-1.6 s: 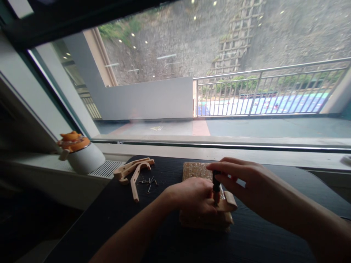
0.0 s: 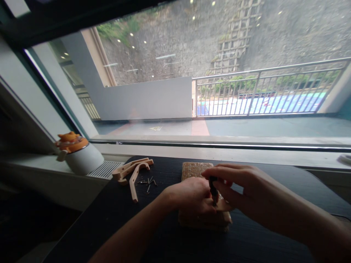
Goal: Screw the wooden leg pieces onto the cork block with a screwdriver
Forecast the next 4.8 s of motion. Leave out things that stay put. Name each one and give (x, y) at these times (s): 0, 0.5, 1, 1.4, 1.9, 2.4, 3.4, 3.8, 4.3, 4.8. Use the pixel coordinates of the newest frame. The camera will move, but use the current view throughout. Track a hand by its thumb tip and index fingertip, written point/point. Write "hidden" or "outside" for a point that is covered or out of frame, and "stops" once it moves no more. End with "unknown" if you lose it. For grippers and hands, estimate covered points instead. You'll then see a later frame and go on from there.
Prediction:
small black-handled screwdriver: (213, 189) (217, 184) (216, 183) (218, 184) (216, 185) (219, 184) (216, 177) (214, 178) (210, 187) (215, 182)
right hand: (218, 183)/(205, 185) (219, 175)/(207, 169) (219, 175)/(207, 170) (219, 174)/(213, 170) (219, 177)/(204, 172) (219, 174)/(211, 172) (216, 163)/(210, 163) (214, 165)/(207, 165) (209, 175)/(199, 175) (217, 174)/(205, 168)

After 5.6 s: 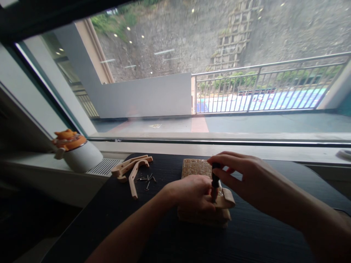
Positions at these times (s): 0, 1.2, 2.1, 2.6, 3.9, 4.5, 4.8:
right hand: (217, 170)/(206, 165) (217, 170)/(210, 168) (215, 171)/(206, 166) (214, 176)/(201, 169) (215, 176)/(202, 167) (211, 176)/(207, 173) (214, 175)/(200, 166)

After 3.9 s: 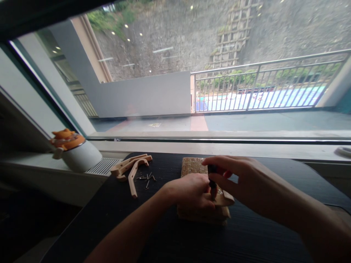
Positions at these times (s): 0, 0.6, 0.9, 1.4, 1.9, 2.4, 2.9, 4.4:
right hand: (213, 175)/(201, 165) (210, 174)/(206, 171) (213, 173)/(199, 165) (215, 173)/(200, 165) (216, 174)/(202, 168) (219, 177)/(201, 170) (217, 176)/(200, 166) (218, 179)/(201, 175)

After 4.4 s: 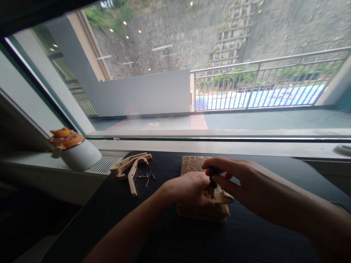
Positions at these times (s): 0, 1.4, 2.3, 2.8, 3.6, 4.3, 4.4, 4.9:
right hand: (217, 177)/(200, 174) (214, 176)/(202, 173) (213, 182)/(193, 165) (216, 173)/(201, 165) (215, 175)/(201, 173) (215, 175)/(203, 172) (215, 175)/(203, 171) (217, 175)/(205, 168)

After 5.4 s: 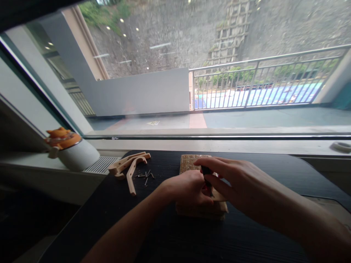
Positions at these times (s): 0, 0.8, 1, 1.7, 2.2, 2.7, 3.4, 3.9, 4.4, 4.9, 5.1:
right hand: (210, 175)/(194, 165) (210, 180)/(194, 176) (211, 177)/(199, 179) (212, 178)/(197, 171) (215, 170)/(202, 163) (211, 176)/(197, 172) (211, 179)/(195, 165) (212, 171)/(201, 161) (213, 173)/(199, 164) (211, 171)/(201, 163) (213, 179)/(197, 176)

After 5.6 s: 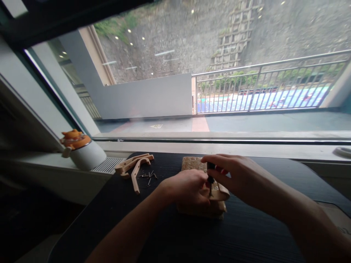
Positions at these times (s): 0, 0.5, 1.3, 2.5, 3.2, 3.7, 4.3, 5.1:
left hand: (210, 204)/(207, 193) (196, 190)/(192, 173) (208, 210)/(216, 198) (211, 215)/(218, 200) (212, 217)/(218, 200) unknown

